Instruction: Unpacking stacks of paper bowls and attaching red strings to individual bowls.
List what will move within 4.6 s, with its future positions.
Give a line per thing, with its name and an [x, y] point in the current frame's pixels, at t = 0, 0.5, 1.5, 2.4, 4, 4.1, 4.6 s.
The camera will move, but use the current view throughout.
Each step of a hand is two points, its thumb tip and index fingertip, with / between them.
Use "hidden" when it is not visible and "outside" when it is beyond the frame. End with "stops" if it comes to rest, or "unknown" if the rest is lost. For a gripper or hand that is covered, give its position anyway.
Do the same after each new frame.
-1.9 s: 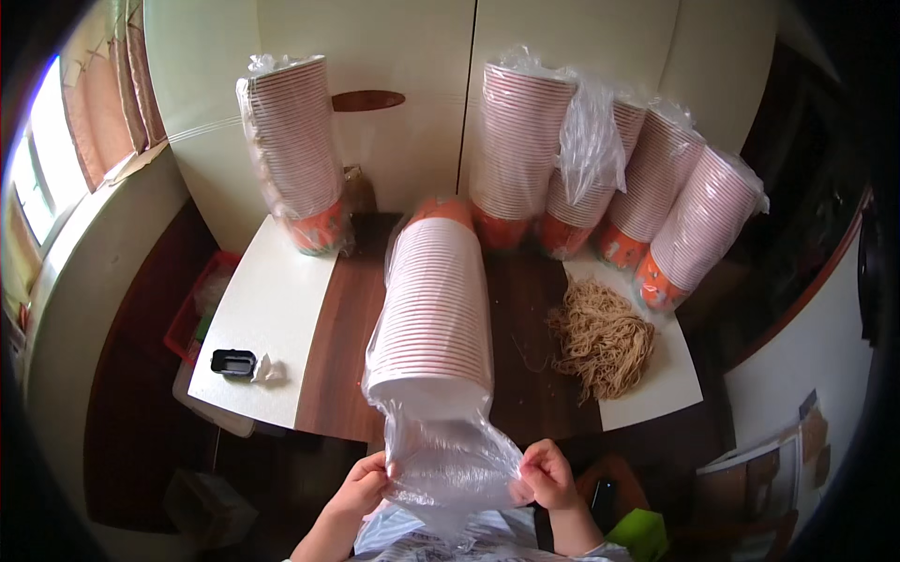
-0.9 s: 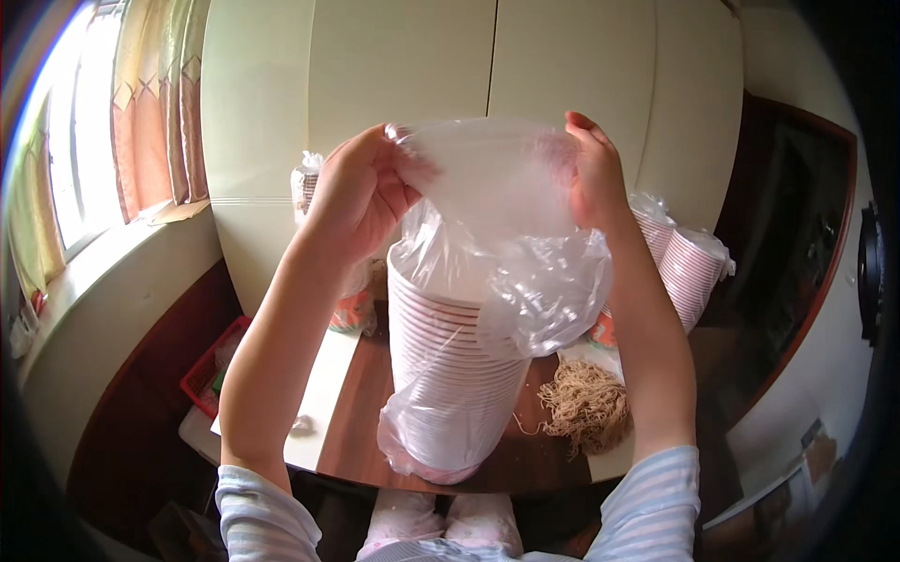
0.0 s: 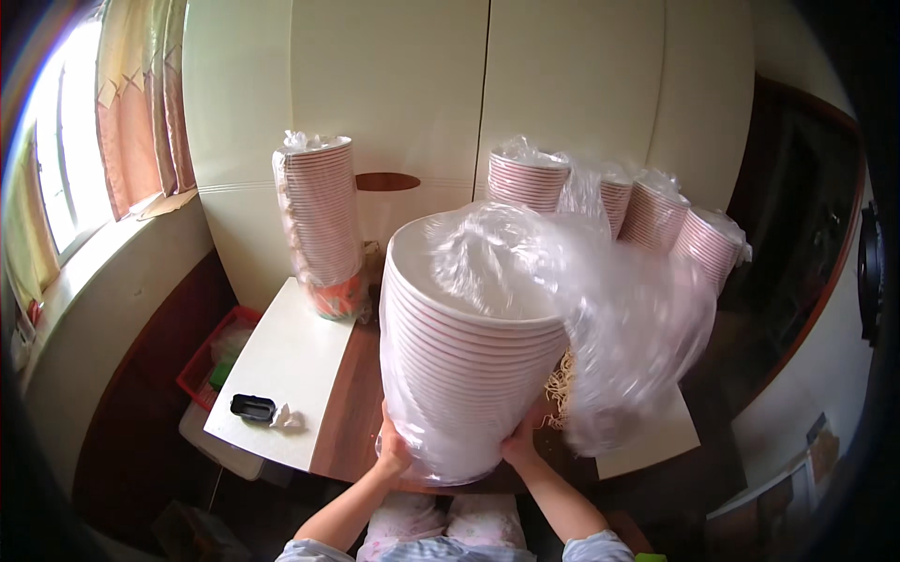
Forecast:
stack of paper bowls: [464, 351] [460, 364] [472, 355] [473, 358] [362, 347] [334, 366] [387, 355]
clear plastic bag: [577, 302] [493, 295] [447, 439] [438, 473] [429, 480] [425, 477] [548, 353]
left hand: [386, 434]/[398, 398] [357, 404]/[350, 371] [432, 456]/[400, 412] [388, 348]/[396, 297] [281, 342]/[250, 320] [216, 355]/[202, 343] [250, 373]/[253, 377]
right hand: [489, 429]/[507, 397] [521, 420]/[538, 376] [469, 462]/[500, 411] [511, 404]/[547, 330] [468, 473]/[478, 449] [448, 468]/[449, 449] [570, 325]/[553, 279]

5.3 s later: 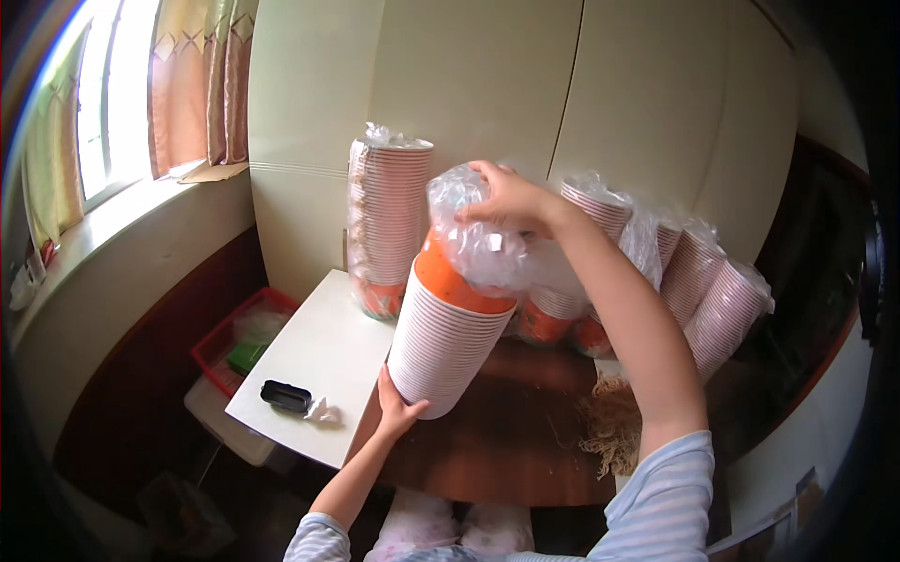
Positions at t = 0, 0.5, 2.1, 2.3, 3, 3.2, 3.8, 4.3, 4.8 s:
stack of paper bowls: [447, 326] [443, 294] [455, 288] [455, 289] [467, 287] [462, 284] [467, 331] [517, 310] [517, 310]
clear plastic bag: [485, 232] [548, 180] [603, 169] [600, 171] [608, 169] stops
short stack of paper bowls: hidden hidden hidden hidden hidden hidden [492, 238] [510, 195] [503, 139]
left hand: [426, 400]/[382, 365] [438, 394]/[387, 354] [445, 386]/[403, 350] [447, 388]/[406, 353] [402, 292]/[412, 303] [407, 252]/[416, 289] [411, 240]/[422, 287] [444, 180]/[453, 216] [417, 137]/[419, 159]
right hand: [458, 216]/[471, 172] [606, 146]/[590, 133] [575, 192]/[587, 195] [575, 190]/[580, 204] [516, 267]/[497, 286] [509, 260]/[490, 286] [510, 251]/[474, 265] [551, 201]/[512, 215] [569, 172]/[520, 172]

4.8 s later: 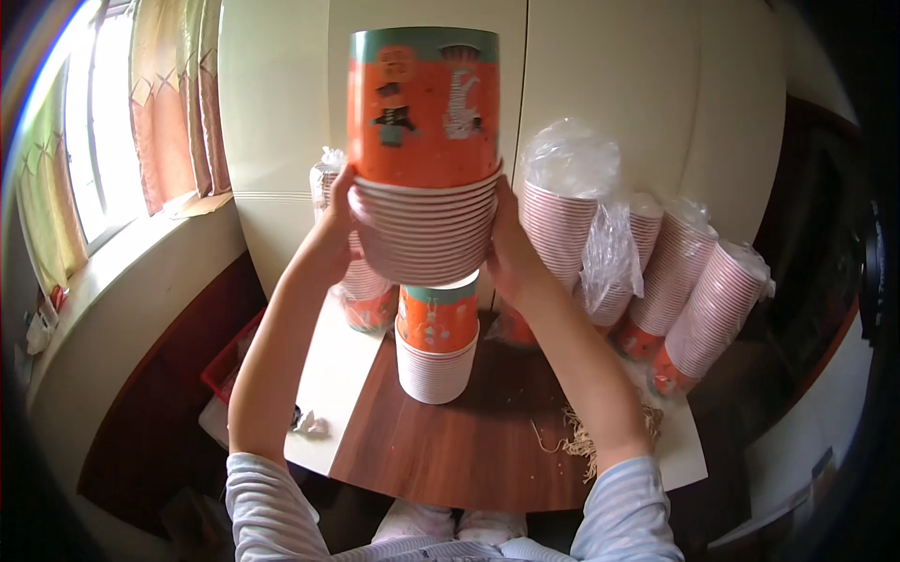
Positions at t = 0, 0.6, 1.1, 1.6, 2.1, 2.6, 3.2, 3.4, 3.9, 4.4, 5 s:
stack of paper bowls: [436, 341] [436, 341] [436, 341] [426, 326] [393, 343] [385, 369] [388, 418] [399, 391] stops
short stack of paper bowls: [425, 157] [365, 416] [330, 367] [315, 324] [330, 298] stops
orange paper bowl: hidden hidden hidden hidden hidden [386, 350] [380, 330] [386, 298] [503, 290] [475, 352] [475, 335]
orange paper bowl: hidden hidden hidden hidden hidden hidden hidden hidden [396, 360] [389, 319] [408, 291]
left hand: [346, 168]/[368, 182] [322, 443]/[344, 421] [361, 418]/[304, 399] [340, 370]/[299, 350] [376, 402]/[343, 369] [384, 437]/[346, 397] [385, 437]/[346, 400] [372, 422]/[342, 386] [374, 386]/[362, 350] [357, 324]/[349, 311] [394, 294]/[387, 286]
right hand: [503, 177]/[463, 182] [414, 439]/[414, 414] [392, 411]/[389, 405] [459, 305]/[478, 271] [433, 335]/[449, 308] [404, 374]/[410, 359] [415, 333]/[430, 318] [446, 299]/[463, 285] [526, 290]/[539, 287] [475, 357]/[484, 352] [481, 341]/[483, 337]

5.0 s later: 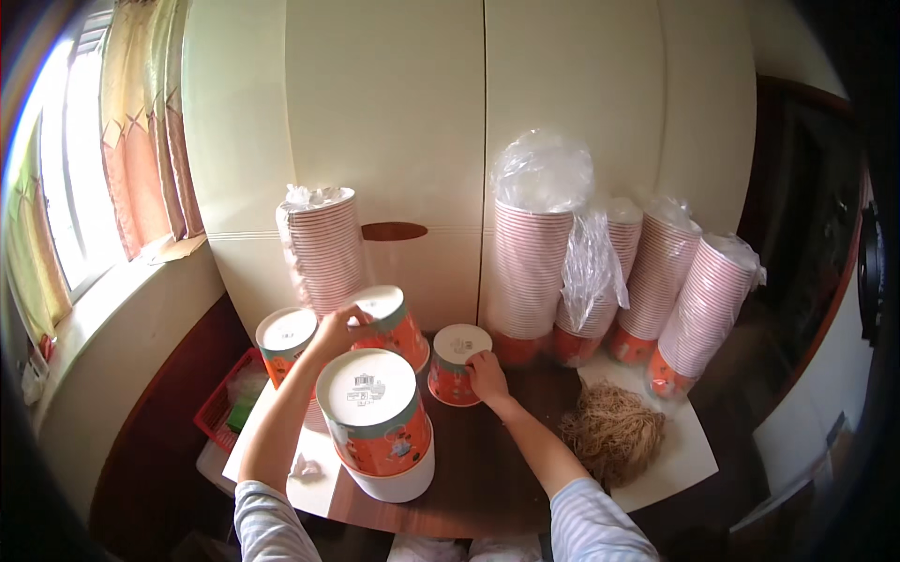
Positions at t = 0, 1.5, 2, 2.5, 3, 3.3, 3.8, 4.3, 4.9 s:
orange paper bowl: [460, 364] [436, 329] [436, 329] [436, 329] [436, 329] [436, 329] hidden hidden hidden
orange paper bowl: [385, 326] [399, 357] stops
orange paper bowl: hidden [369, 396] [363, 362] [494, 353] [469, 382] stops
orange paper bowl: hidden hidden hidden hidden [389, 415] [379, 262] [424, 300] stops
left hand: [371, 331]/[363, 323] [364, 453]/[327, 366] [401, 375]/[343, 239] [406, 435]/[390, 396] [373, 425]/[377, 412] [366, 259]/[357, 249] [415, 300]/[411, 288] [389, 305]/[390, 289] [318, 390]/[308, 356]
right hand: [468, 368]/[469, 363] [399, 451]/[401, 367] [447, 383]/[472, 335] [522, 371]/[540, 365] [473, 384]/[484, 376] [473, 381]/[484, 367] [480, 400]/[483, 388] [404, 462]/[397, 421] [407, 410]/[408, 404]

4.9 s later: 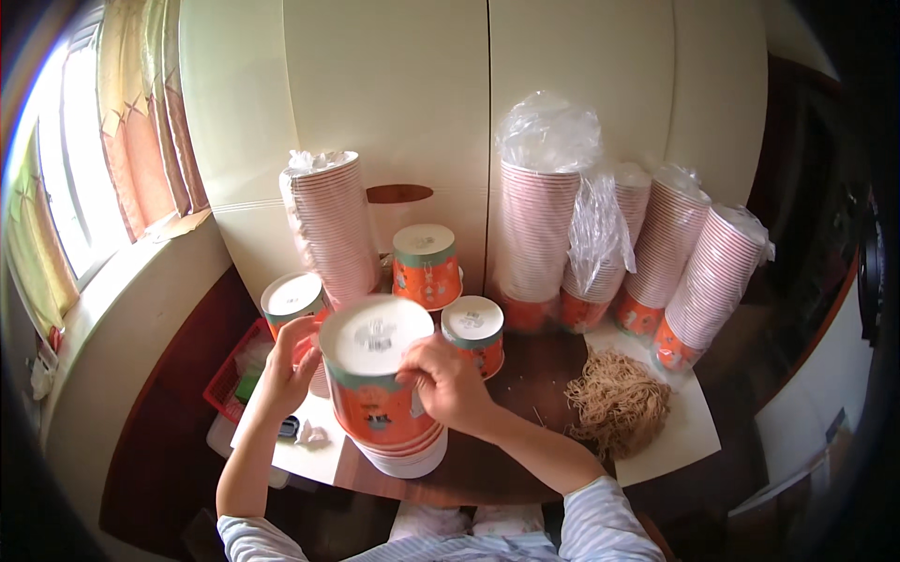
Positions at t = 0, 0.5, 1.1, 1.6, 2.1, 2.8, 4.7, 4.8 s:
orange paper bowl: [380, 370] [568, 292] [544, 344] [536, 347] [544, 348] stops
orange paper bowl: hidden [387, 379] [382, 367] [492, 289] [504, 298] [523, 278] stops
orange paper bowl: hidden hidden hidden hidden hidden [389, 392] [409, 301] [410, 301]
left hand: [320, 354]/[310, 320] [364, 419]/[324, 358] [346, 393]/[335, 379] [495, 286]/[485, 274] [498, 284]/[492, 267] [369, 409]/[365, 402] [401, 299]/[396, 277] [399, 297]/[392, 274]
right hand: [409, 371]/[409, 365] [620, 294]/[626, 295] [539, 344]/[545, 344] [539, 355]/[546, 342] [528, 375]/[537, 358] [441, 420]/[449, 385] [407, 443]/[401, 416] [407, 440]/[400, 417]

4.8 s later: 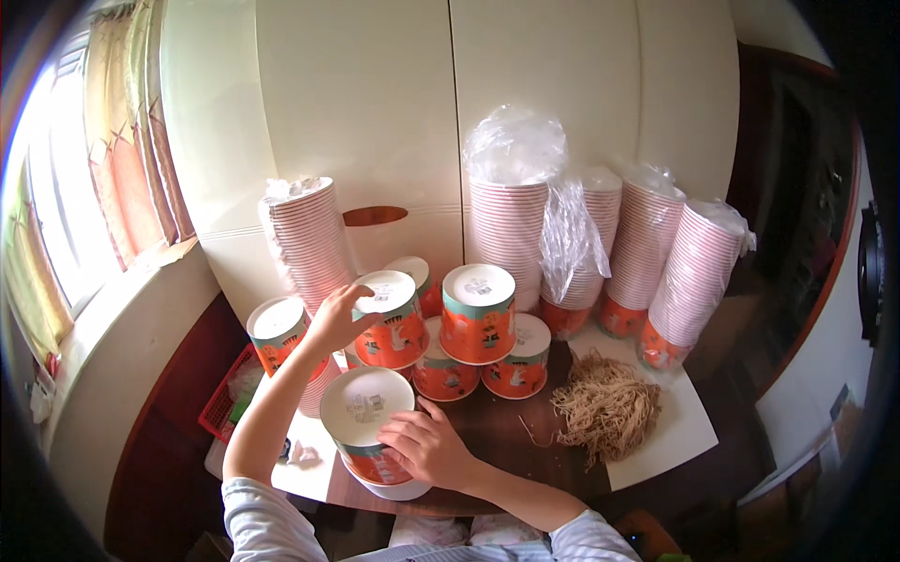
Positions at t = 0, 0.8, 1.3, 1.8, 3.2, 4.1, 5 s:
orange paper bowl: [371, 421] [483, 360] [609, 363] [572, 298] [592, 341] [588, 349] [575, 322]
orange paper bowl: hidden [393, 388] [548, 378] [502, 302] [220, 410] [257, 407] [497, 394]
left hand: [377, 316]/[369, 294] [395, 256]/[392, 255] [490, 265]/[476, 278] [505, 283]/[521, 298] [176, 459]/[187, 437] [200, 445]/[215, 426] [435, 460]/[455, 461]
right hand: [390, 453]/[381, 431] [578, 390]/[578, 385] [657, 396]/[655, 392] [634, 345]/[634, 341] [620, 367]/[618, 368] [593, 350]/[597, 351] [568, 442]/[585, 425]

